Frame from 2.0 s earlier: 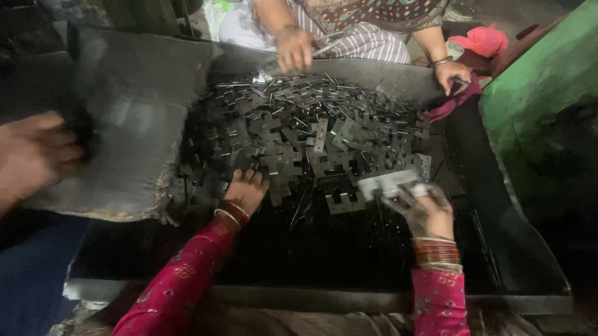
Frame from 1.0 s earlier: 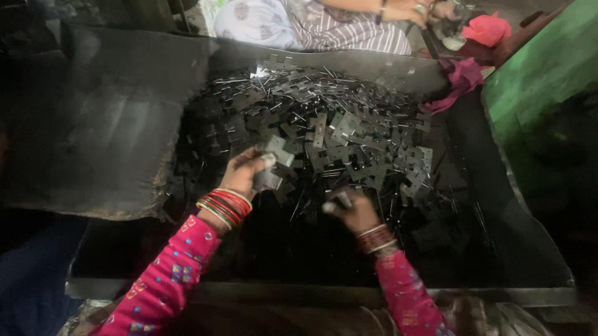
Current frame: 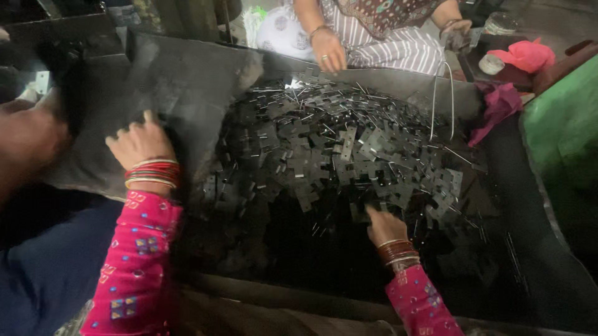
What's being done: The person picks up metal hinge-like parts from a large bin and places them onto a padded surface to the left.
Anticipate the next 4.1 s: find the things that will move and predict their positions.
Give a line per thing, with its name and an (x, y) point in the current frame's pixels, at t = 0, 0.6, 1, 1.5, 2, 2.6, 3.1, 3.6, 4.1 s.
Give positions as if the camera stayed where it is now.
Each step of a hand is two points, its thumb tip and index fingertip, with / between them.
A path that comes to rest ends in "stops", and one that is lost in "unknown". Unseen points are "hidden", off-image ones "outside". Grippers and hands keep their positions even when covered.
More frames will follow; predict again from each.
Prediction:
notched steel hinge leaf: (271, 186) (162, 138) stops
notched steel hinge leaf: (257, 181) (146, 135) stops
notched steel hinge leaf: (364, 207) (418, 205) (445, 212) (346, 228) (378, 210) (446, 220) (345, 216) (247, 183) (119, 141)
notched steel hinge leaf: hidden (295, 175) (302, 172) (323, 193) (302, 176) (306, 181) (335, 207) (228, 175) (105, 138)
left hand: (156, 121)/(151, 109) (306, 207)/(310, 199) (313, 205)/(312, 198) (316, 183)/(312, 179) (295, 164)/(287, 156) (302, 171)/(306, 169) (330, 211)/(330, 198) (110, 118)/(111, 113) (287, 187)/(287, 184)
right hand: (370, 227)/(368, 207) (441, 208)/(412, 205) (431, 209)/(435, 195) (343, 240)/(347, 223) (367, 213)/(369, 205) (462, 203)/(447, 209) (355, 211)/(346, 211) (397, 215)/(402, 193) (398, 210)/(405, 195)

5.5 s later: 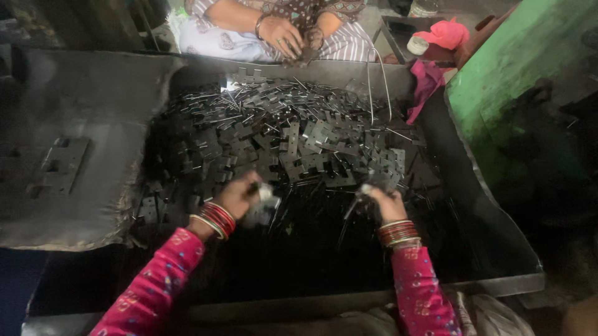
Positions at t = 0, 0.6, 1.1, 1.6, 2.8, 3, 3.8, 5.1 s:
notched steel hinge leaf: (378, 185) (300, 204) (283, 205) hidden (59, 174) (59, 174) (59, 174) hidden
notched steel hinge leaf: (263, 203) (284, 210) (274, 210) hidden (37, 174) (37, 174) (37, 174) hidden
notched steel hinge leaf: hidden hidden hidden (347, 186) (315, 202) (282, 224) (339, 200) (72, 169)
notched steel hinge leaf: hidden hidden hidden hidden (194, 179) (210, 175) (246, 183) (54, 166)
left hand: (260, 195)/(261, 189) (283, 218)/(282, 206) (272, 216)/(276, 203) (188, 167)/(189, 166) (207, 194)/(204, 185) (221, 197)/(221, 198) (235, 200)/(239, 179) (231, 213)/(230, 212)
right hand: (364, 191)/(381, 186) (301, 209)/(298, 203) (326, 199)/(335, 178) (346, 186)/(350, 179) (308, 212)/(309, 197) (287, 234)/(281, 220) (337, 195)/(328, 189) (415, 199)/(409, 189)

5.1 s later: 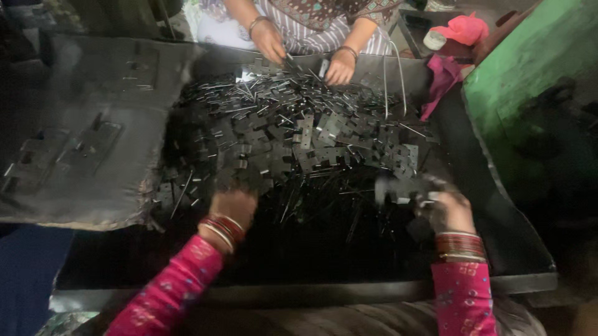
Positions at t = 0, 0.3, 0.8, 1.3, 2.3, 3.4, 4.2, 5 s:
notched steel hinge leaf: (406, 189) (434, 193) (368, 179) (329, 204) (36, 154) (63, 168) stops
notched steel hinge leaf: (238, 180) (238, 193) (263, 200) (290, 204) (21, 162) (45, 166) stops
notched steel hinge leaf: hidden hidden hidden hidden (411, 205) (345, 196) (308, 221) (102, 145)
notched steel hinge leaf: hidden hidden hidden hidden hidden (254, 186) (294, 222) (85, 152)
left hand: (245, 204)/(244, 203) (260, 214)/(256, 210) (257, 191)/(257, 173) (288, 220)/(287, 202) (71, 152)/(66, 147) (268, 206)/(267, 199) (306, 236)/(301, 217) (113, 151)/(106, 141)
right hand: (429, 199)/(423, 189) (438, 185)/(426, 174) (358, 192)/(360, 180) (326, 207)/(314, 207) (404, 225)/(411, 219) (339, 210)/(342, 202) (315, 214)/(307, 213) (386, 223)/(395, 213)

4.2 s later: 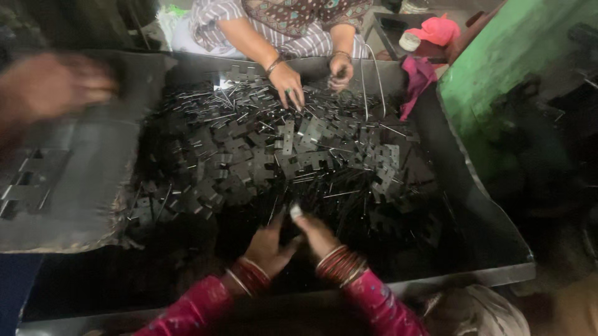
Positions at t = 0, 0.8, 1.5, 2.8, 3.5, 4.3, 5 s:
notched steel hinge leaf: (297, 222) (84, 155) hidden hidden hidden hidden hidden
notched steel hinge leaf: (283, 224) (66, 162) hidden hidden hidden hidden hidden
notched steel hinge leaf: hidden (382, 205) (442, 202) (300, 212) (85, 122) (58, 177) (58, 177)
notched steel hinge leaf: hidden hidden (232, 184) (283, 213) (49, 140) (38, 174) (38, 174)
notched steel hinge leaf: hidden hidden hidden hidden (406, 201) (434, 161) (340, 192)
notched steel hinge leaf: hidden hidden hidden hidden hidden (201, 190) (246, 213)
left hand: (296, 237)/(290, 218) (96, 160)/(88, 150) (245, 204)/(246, 197) (285, 219)/(282, 206) (80, 151)/(73, 138) (215, 202)/(211, 193) (244, 200)/(246, 188)
right hand: (304, 214)/(296, 215) (375, 221)/(383, 211) (442, 198)/(439, 180) (302, 212)/(292, 219) (395, 216)/(404, 208) (448, 180)/(447, 171) (344, 204)/(340, 193)

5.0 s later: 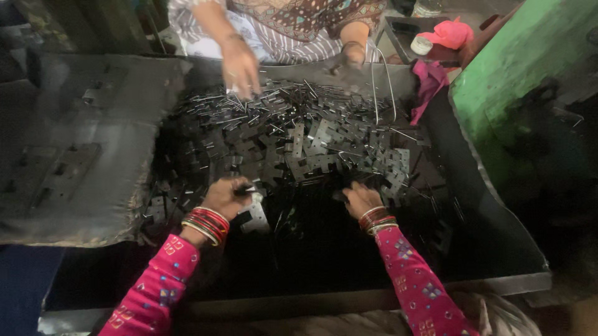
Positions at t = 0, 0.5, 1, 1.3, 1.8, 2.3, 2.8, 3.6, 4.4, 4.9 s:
notched steel hinge leaf: (346, 191) (350, 199) (363, 197) (305, 226) (295, 205) (136, 138) (108, 163) stops
notched steel hinge leaf: (252, 211) (249, 191) (259, 190) (293, 224) (287, 211) (118, 144) (89, 162) stops
notched steel hinge leaf: hidden hidden hidden hidden hidden (380, 202) (361, 200) (293, 221) (308, 221) (272, 172)
notched steel hinge leaf: hidden hidden hidden hidden hidden hidden hidden (219, 181) (295, 224) (258, 169)
left hand: (250, 198)/(252, 186) (237, 186)/(243, 173) (256, 184)/(253, 180) (300, 232)/(295, 214) (284, 219)/(286, 201) (150, 149)/(149, 138) (173, 160)/(143, 134) (238, 206)/(229, 202) (306, 232)/(305, 217) (255, 176)/(261, 160)
right hand: (349, 203)/(346, 193) (343, 210)/(350, 196) (364, 185)/(349, 187) (306, 211)/(297, 208) (382, 204)/(392, 188) (371, 209)/(380, 194) (381, 199)/(383, 190) (293, 235)/(290, 226) (315, 208)/(306, 207) (365, 220)/(368, 209)

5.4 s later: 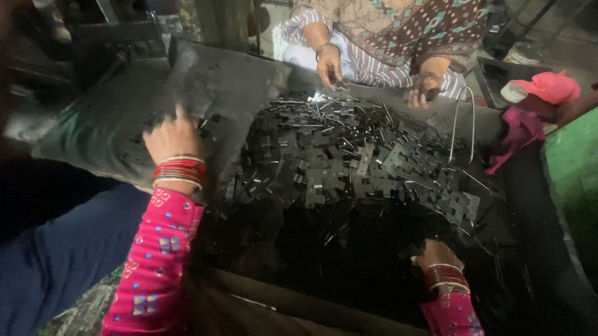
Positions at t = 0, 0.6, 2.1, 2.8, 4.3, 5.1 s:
notched steel hinge leaf: (416, 252) (463, 235) (372, 240) (205, 129) (172, 148) (172, 148)
notched steel hinge leaf: hidden (278, 197) (338, 222) (189, 128) (161, 143) (161, 143)
notched steel hinge leaf: hidden hidden hidden hidden (292, 181) (314, 213)
left hand: (193, 120)/(178, 108) (284, 220)/(282, 220) (334, 233)/(343, 225) (225, 140)/(211, 124) (295, 211)/(298, 203) (314, 198)/(316, 187)
right hand: (413, 260)/(424, 247) (485, 231)/(472, 214) (370, 246)/(368, 233) (475, 242)/(486, 245) (402, 242)/(414, 242) (387, 247)/(390, 241)

